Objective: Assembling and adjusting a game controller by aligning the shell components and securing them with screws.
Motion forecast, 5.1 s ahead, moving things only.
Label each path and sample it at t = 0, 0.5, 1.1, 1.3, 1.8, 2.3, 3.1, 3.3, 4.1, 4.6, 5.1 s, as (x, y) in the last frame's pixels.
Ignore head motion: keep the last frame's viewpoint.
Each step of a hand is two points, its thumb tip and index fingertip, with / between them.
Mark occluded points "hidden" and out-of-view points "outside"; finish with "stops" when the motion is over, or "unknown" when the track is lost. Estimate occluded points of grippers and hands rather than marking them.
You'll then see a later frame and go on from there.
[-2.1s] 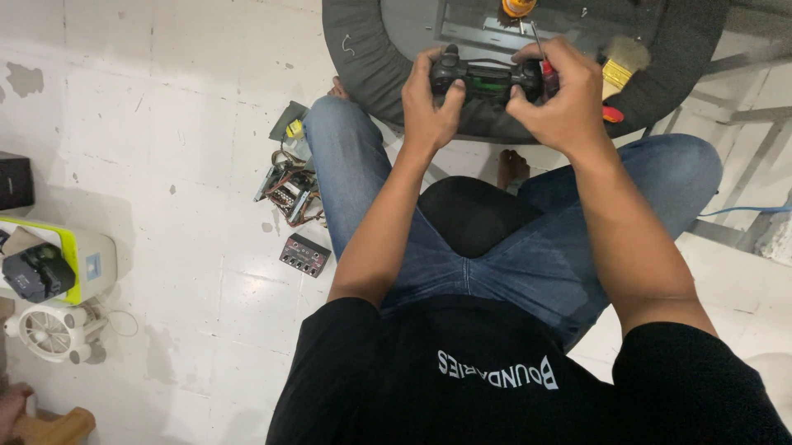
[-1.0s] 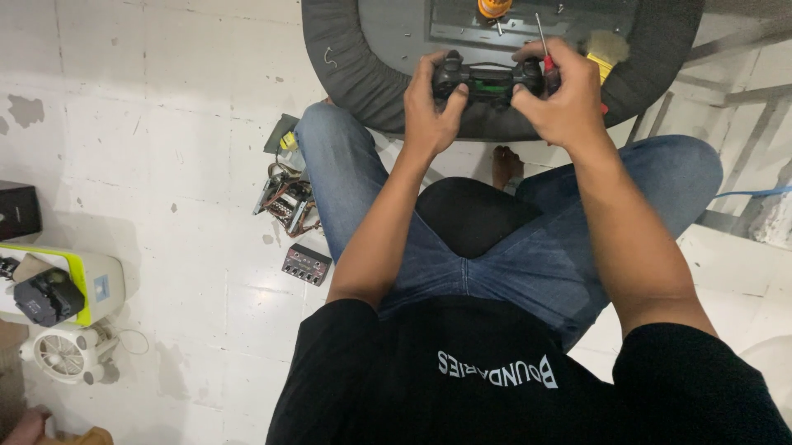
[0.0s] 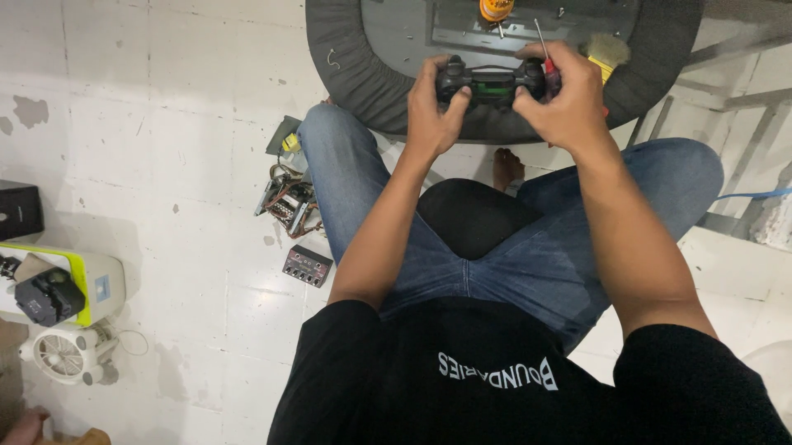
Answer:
black game controller: (491, 84) (500, 89) (500, 88) (498, 90) (493, 93) (491, 93) (482, 80) (481, 78) (446, 80) (470, 25) (386, 72)
screwdriver with clear and red handle: (548, 66) (560, 59) (561, 56) (561, 57) (563, 58) (560, 59) (541, 59) (533, 62) (508, 108) (497, 105) (487, 102)
left hand: (464, 88)/(456, 63) (470, 98)/(480, 69) (470, 98)/(467, 61) (469, 96)/(464, 70) (459, 95)/(450, 67) (459, 95)/(448, 70) (438, 80)/(425, 65) (435, 78)/(421, 63) (387, 56)/(388, 51) (387, 73)/(414, 51) (374, 70)/(392, 62)
right hand: (521, 90)/(519, 55) (528, 88)/(530, 47) (529, 88)/(532, 47) (527, 88)/(530, 48) (525, 89)/(531, 50) (522, 89)/(528, 56) (549, 63)/(534, 46) (536, 70)/(527, 49) (508, 71)/(487, 72) (480, 77)/(480, 58) (510, 71)/(510, 59)

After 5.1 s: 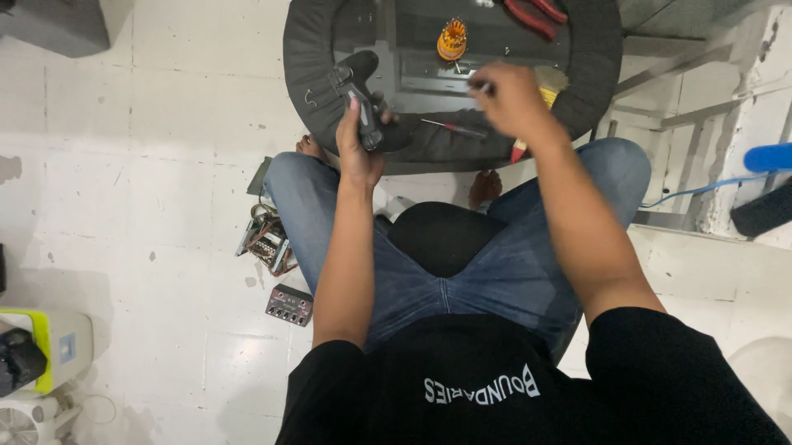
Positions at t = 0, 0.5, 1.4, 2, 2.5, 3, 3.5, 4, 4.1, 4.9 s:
black game controller: (361, 101) (365, 84) (339, 93) (323, 102) (332, 108) (342, 107) (358, 101) (345, 110) (337, 112) (300, 117)
left hand: (350, 99)/(366, 93) (336, 91)/(361, 70) (313, 100)/(342, 81) (295, 111)/(326, 87) (308, 115)/(335, 93) (315, 111)/(338, 90) (331, 110)/(338, 87) (307, 113)/(310, 89) (301, 111)/(312, 87) (264, 126)/(272, 103)
right hand: (471, 97)/(469, 87) (511, 85)/(513, 80) (501, 52)/(510, 39) (424, 74)/(427, 62) (431, 72)/(433, 64) (416, 81)/(412, 75) (391, 130)/(391, 126) (434, 80)/(434, 80) (448, 69)/(447, 67) (404, 102)/(402, 96)

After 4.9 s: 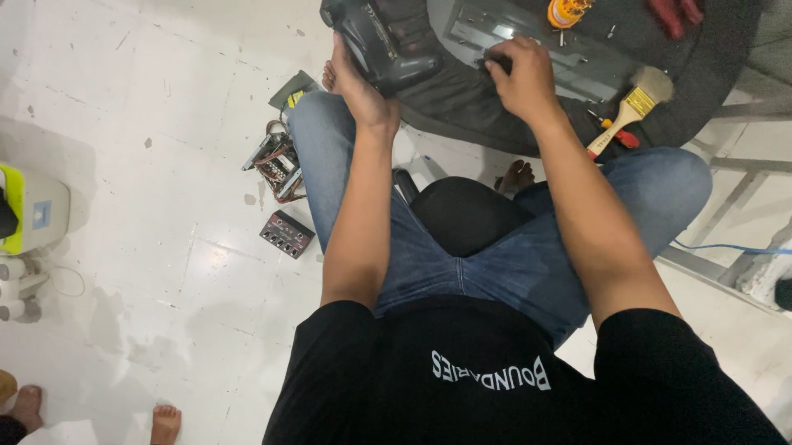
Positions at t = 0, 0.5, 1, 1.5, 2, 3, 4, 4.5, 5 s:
black game controller: (377, 43) (392, 42) (466, 46) (499, 55) (532, 60) (548, 58) (541, 63) (542, 65) (538, 74)
small silver screw: hidden hidden (519, 39) (518, 46) (555, 40) (569, 46) (557, 47) (561, 47) hidden
left hand: (335, 41)/(350, 15) (359, 37)/(381, 13) (440, 44)/(464, 29) (476, 53)/(494, 29) (519, 69)/(519, 26) (542, 78)/(534, 25) (538, 73)/(529, 31) (539, 74)/(532, 34) (536, 65)/(529, 42)
right hand: (488, 60)/(488, 53) (485, 58)/(491, 53) (521, 43)/(520, 37) (520, 52)/(524, 43) (559, 45)/(560, 39) (571, 46)/(607, 42) (559, 47)/(581, 45) (562, 49)/(588, 39) (550, 58)/(569, 40)

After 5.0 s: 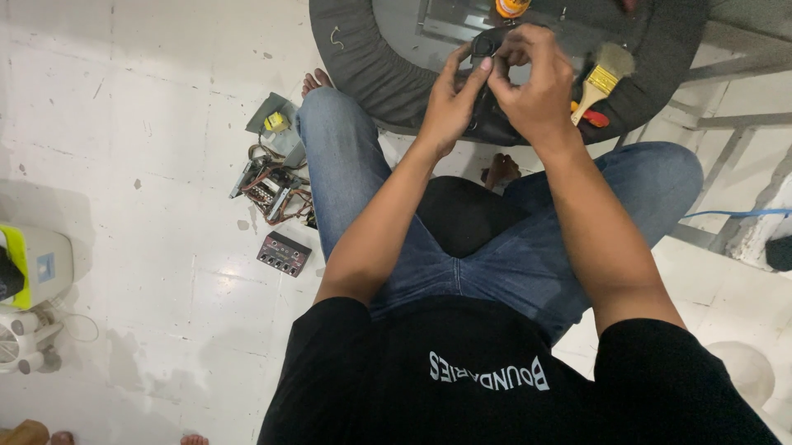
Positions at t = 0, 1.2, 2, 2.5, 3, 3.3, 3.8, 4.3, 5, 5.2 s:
black game controller: (490, 72) (433, 43) (496, 71) (492, 74) (493, 73) (490, 73) (472, 56) stops
screwdriver with clear and red handle: hidden (495, 103) (562, 46) (555, 44) (551, 46) (545, 53) (498, 96) (494, 96) (510, 86) (508, 89)
left hand: (485, 64)/(479, 41) (403, 19)/(427, 18) (475, 61)/(483, 33) (475, 69)/(481, 38) (475, 69)/(481, 38) (469, 67)/(474, 34) (453, 57)/(460, 30) (449, 54)/(454, 26) stops
right hand: (496, 56)/(510, 37) (504, 119)/(510, 95) (580, 39)/(599, 15) (566, 39)/(587, 16) (561, 38)/(590, 16) (546, 54)/(589, 34) (490, 102)/(520, 102) (486, 105)/(513, 108) (513, 80)/(539, 87) (511, 83)/(536, 91)

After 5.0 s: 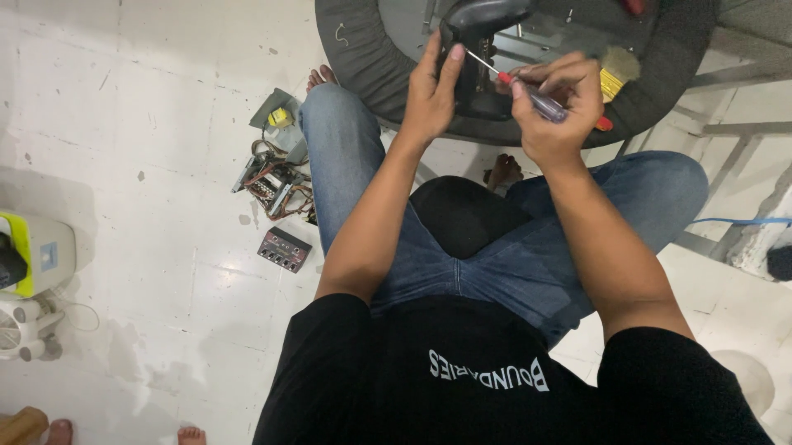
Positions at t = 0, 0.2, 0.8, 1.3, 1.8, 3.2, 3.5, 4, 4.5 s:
screwdriver with clear and red handle: (514, 84) (511, 87) (507, 88) (510, 86) (509, 86) (507, 85) (503, 83) (504, 71) (496, 92)
left hand: (457, 52)/(458, 20) (455, 50)/(458, 19) (455, 53)/(457, 22) (454, 51)/(457, 21) (454, 49)/(461, 22) (452, 52)/(458, 23) (449, 49)/(453, 20) (451, 52)/(444, 14) (472, 62)/(469, 24)
right hand: (517, 79)/(543, 86) (514, 81)/(539, 89) (512, 86)/(537, 95) (514, 84)/(540, 91) (516, 84)/(540, 91) (511, 84)/(536, 90) (503, 87)/(531, 88) (504, 75)/(506, 63) (504, 93)/(486, 61)

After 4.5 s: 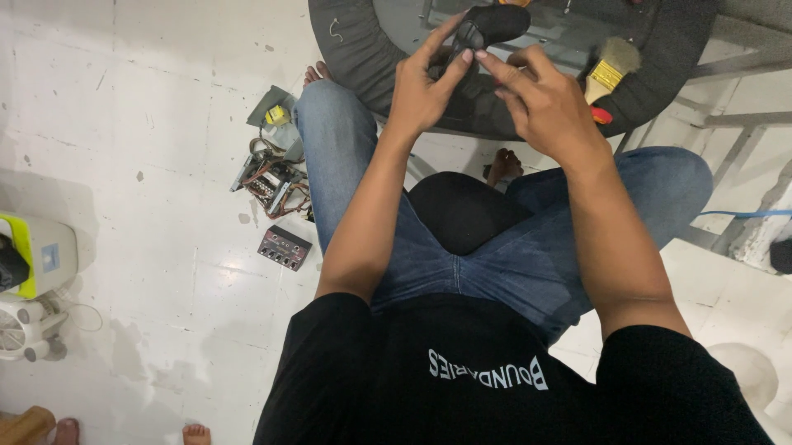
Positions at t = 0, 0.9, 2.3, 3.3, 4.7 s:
screwdriver with clear and red handle: (493, 87) (488, 88) (516, 55) (507, 61) (522, 54)
left hand: (467, 56)/(464, 17) (466, 54)/(464, 18) (485, 63)/(482, 19) (481, 61)/(478, 17) (471, 56)/(471, 18)
right hand: (501, 88)/(482, 55) (485, 96)/(479, 53) (504, 50)/(508, 44) (497, 56)/(497, 50) (522, 50)/(516, 54)

